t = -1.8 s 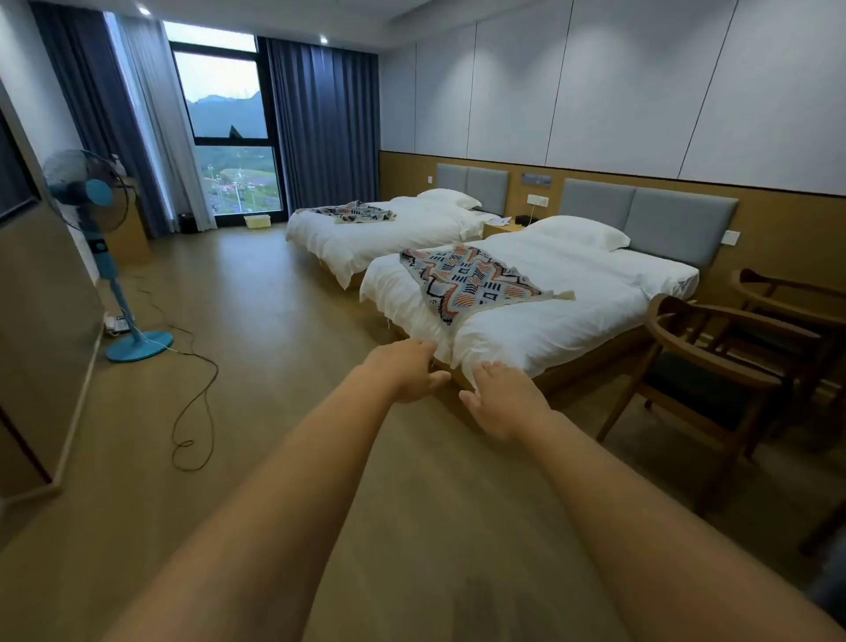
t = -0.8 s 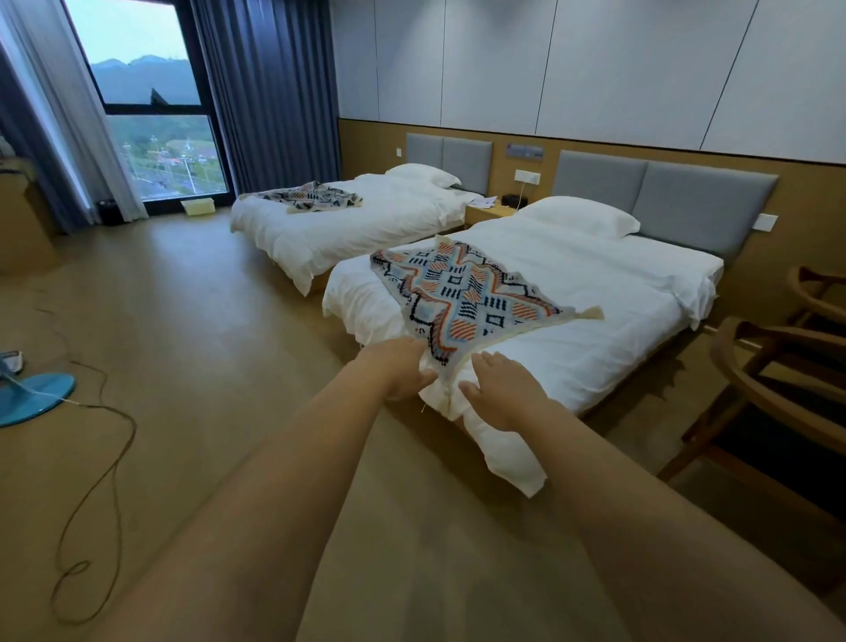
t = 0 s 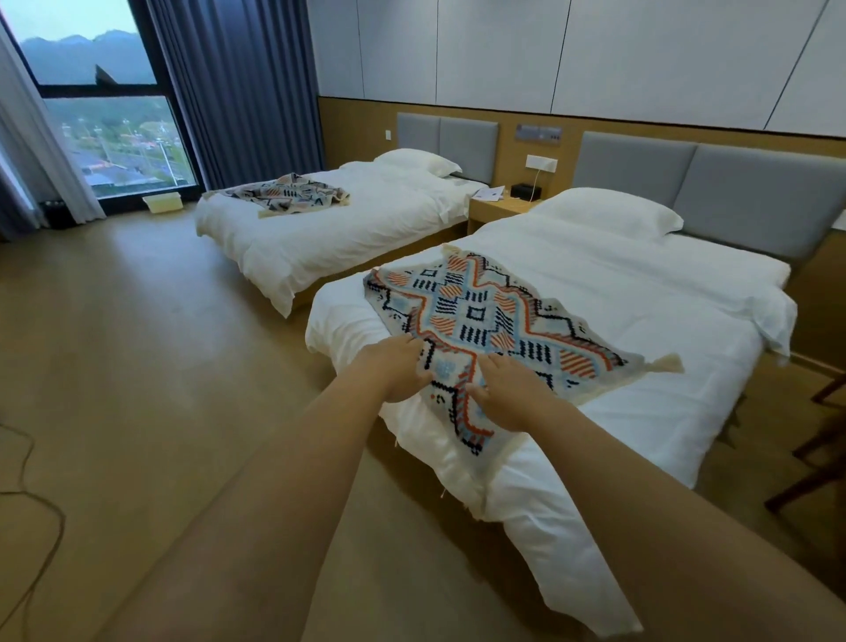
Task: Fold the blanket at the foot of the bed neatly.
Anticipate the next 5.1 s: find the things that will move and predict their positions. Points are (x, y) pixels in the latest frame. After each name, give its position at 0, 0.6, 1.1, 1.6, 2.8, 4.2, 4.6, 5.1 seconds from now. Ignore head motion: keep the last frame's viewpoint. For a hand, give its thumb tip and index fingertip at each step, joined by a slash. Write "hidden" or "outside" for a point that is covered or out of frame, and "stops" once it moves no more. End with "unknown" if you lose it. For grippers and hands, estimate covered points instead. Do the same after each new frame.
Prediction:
patterned knit blanket with tassels: (486, 331) (486, 331) (486, 331) (486, 331) (454, 321) (470, 331) stops
left hand: (435, 367)/(424, 332) (392, 269)/(390, 255) (389, 229)/(389, 224) (363, 253)/(365, 252) (334, 284)/(336, 284) (382, 276)/(391, 275) (442, 292)/(448, 290) (500, 304)/(508, 303)
right hand: (467, 382)/(478, 352) (414, 283)/(427, 271) (406, 238)/(414, 235) (370, 254)/(380, 257) (342, 290)/(346, 291) (381, 283)/(380, 289) (441, 298)/(440, 303) (503, 315)/(506, 321)

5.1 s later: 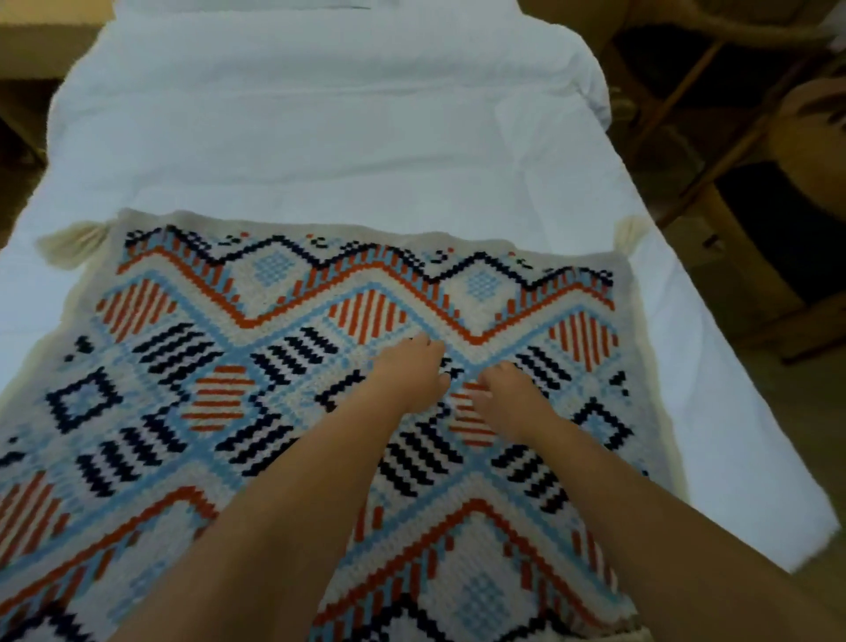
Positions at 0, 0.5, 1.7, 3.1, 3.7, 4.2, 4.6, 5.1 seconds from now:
patterned knit blanket with tassels: (337, 404) (337, 404) (395, 333) (395, 394) (427, 408) (411, 416) (328, 438) (234, 429)
left hand: (448, 368)/(439, 341) (560, 277)/(548, 277) (560, 244)/(540, 218) (622, 565)/(619, 503) (699, 565)/(671, 519) (666, 527)/(650, 527) (446, 538)/(435, 527) (71, 639)/outside
right hand: (473, 385)/(476, 383) (605, 292)/(619, 280) (577, 223)/(590, 200) (680, 501)/(697, 524) (735, 513)/(750, 524) (625, 485)/(622, 498) (426, 512)/(439, 542) (108, 546)/(108, 553)

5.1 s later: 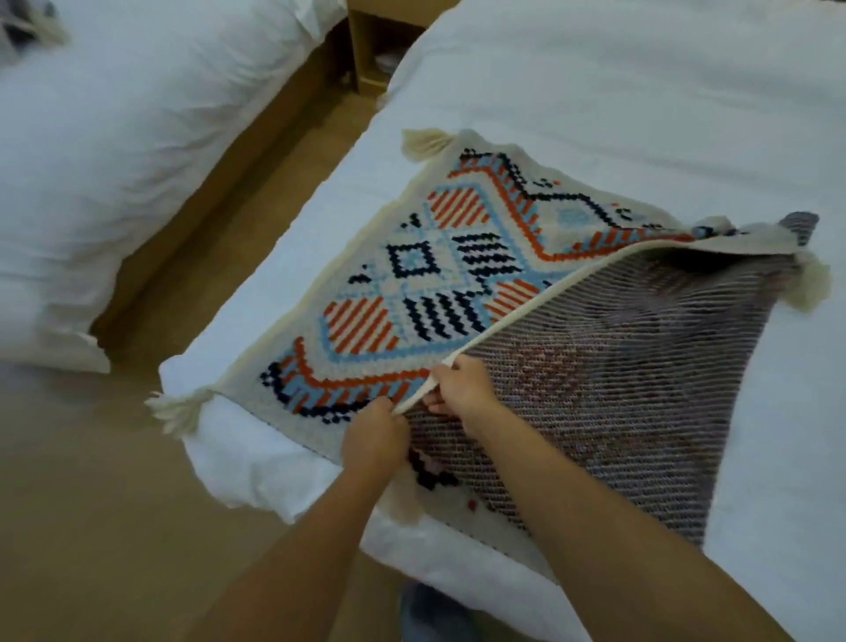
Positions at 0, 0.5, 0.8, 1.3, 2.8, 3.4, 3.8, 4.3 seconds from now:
patterned knit blanket with tassels: (542, 331) (429, 301) (382, 314) (412, 303) (472, 284) (490, 281) (489, 223) (493, 195)
left hand: (390, 415)/(394, 425) (254, 371)/(248, 391) (214, 379)/(196, 393) (234, 336)/(241, 331) (417, 225)/(422, 228) (484, 184)/(511, 178) (473, 156)/(474, 149) (462, 135)/(467, 131)
right hand: (435, 365)/(429, 371) (289, 341)/(288, 357) (255, 348)/(257, 362) (270, 313)/(282, 339) (432, 255)/(441, 266) (506, 256)/(511, 262) (476, 179)/(477, 188) (473, 154)/(474, 166)

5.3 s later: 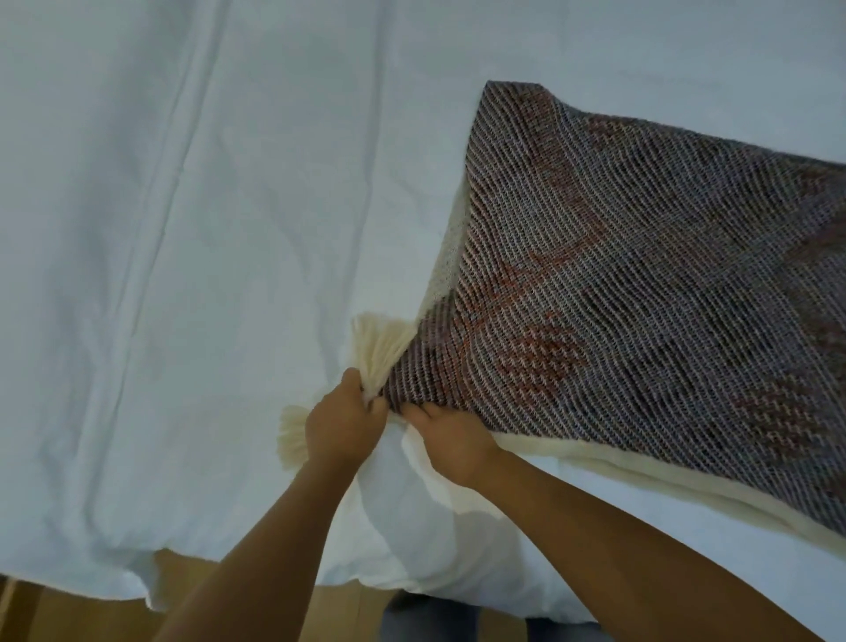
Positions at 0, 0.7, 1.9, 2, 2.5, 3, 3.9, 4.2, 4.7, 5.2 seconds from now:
patterned knit blanket with tassels: (641, 311) (658, 305) (694, 314) (694, 314) (732, 318) (746, 321) (723, 284) (710, 282) (612, 298) (557, 281)
left hand: (375, 392)/(359, 396) (361, 428)/(357, 400) (723, 504)/(714, 458) (747, 509)/(753, 456) (822, 537)/(804, 497) outside outside outside (705, 213)/(708, 198) (472, 175)/(472, 172)
right hand: (430, 430)/(396, 395) (510, 436)/(504, 413) (822, 480)/(840, 473) (843, 489)/outside outside outside outside outside (674, 360)/(680, 363) (425, 320)/(437, 316)

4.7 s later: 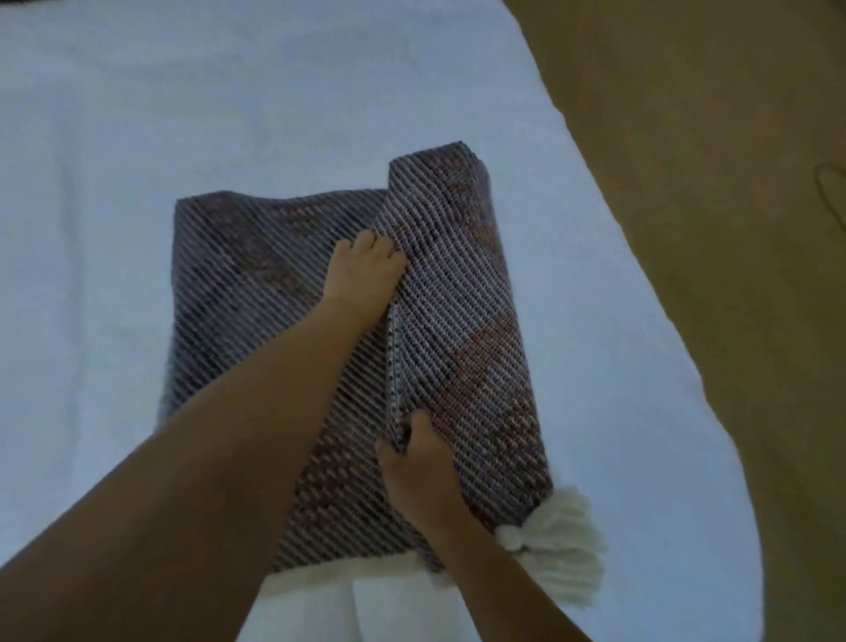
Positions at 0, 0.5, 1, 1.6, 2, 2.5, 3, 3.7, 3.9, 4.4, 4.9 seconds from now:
patterned knit blanket with tassels: (370, 364) (289, 369) (263, 375) (237, 388) (248, 391) (290, 379) (303, 356) (303, 338) (300, 345) (290, 371) (296, 378)
left hand: (386, 272)/(392, 254) (153, 309)/(161, 302) (120, 372)/(141, 355) (140, 481)/(129, 496) (140, 445)/(144, 441) (184, 301)/(175, 299) (209, 227)/(200, 227) (199, 214)/(207, 222) (201, 223)/(196, 239) (183, 328)/(175, 338) (193, 376)/(172, 390)
right hand: (383, 437)/(390, 437) (123, 490)/(133, 481) (147, 564)/(190, 539) outside/(104, 577) (136, 553)/(141, 564) (278, 329)/(277, 339) (300, 249)/(306, 248) (359, 166)/(385, 187) (349, 204)/(393, 182) (379, 312)/(399, 324) (365, 346)/(409, 345)

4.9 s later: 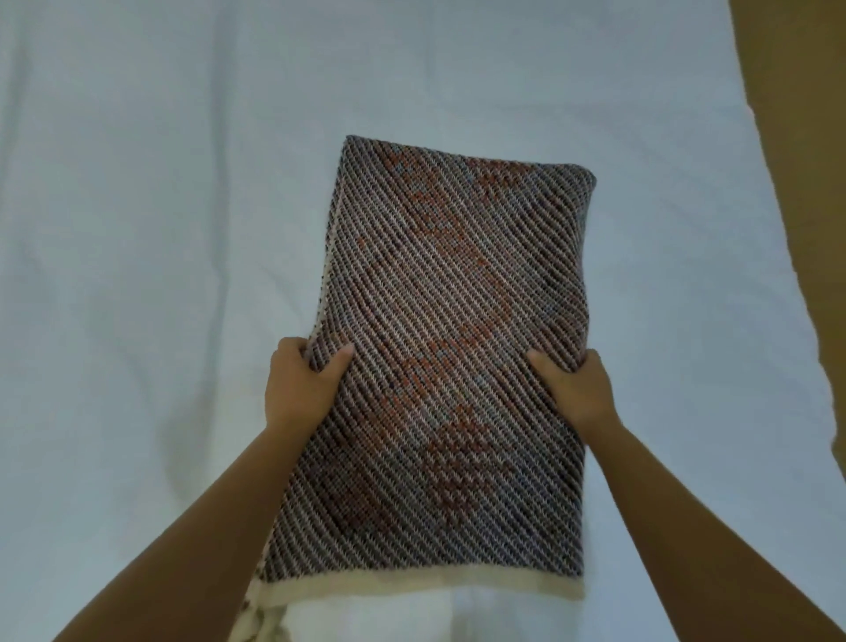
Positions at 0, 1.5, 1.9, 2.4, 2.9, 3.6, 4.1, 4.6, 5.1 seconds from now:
patterned knit blanket with tassels: (443, 364) (448, 339) (450, 321) (441, 356) (443, 433) (439, 464) stops
left hand: (348, 343)/(314, 348) (442, 206)/(433, 164) (441, 197)/(405, 164) (406, 213)/(390, 198) (332, 485)/(348, 433) (397, 526)/(388, 476) (376, 422)/(351, 375) (394, 500)/(374, 453) (368, 518)/(332, 468)
right hand: (529, 350)/(559, 353) (504, 221)/(522, 179) (502, 205)/(524, 174) (530, 232)/(541, 215) (525, 485)/(531, 452) (478, 525)/(495, 501) (490, 432)/(505, 386) (408, 497)/(426, 447) (504, 502)/(514, 459)

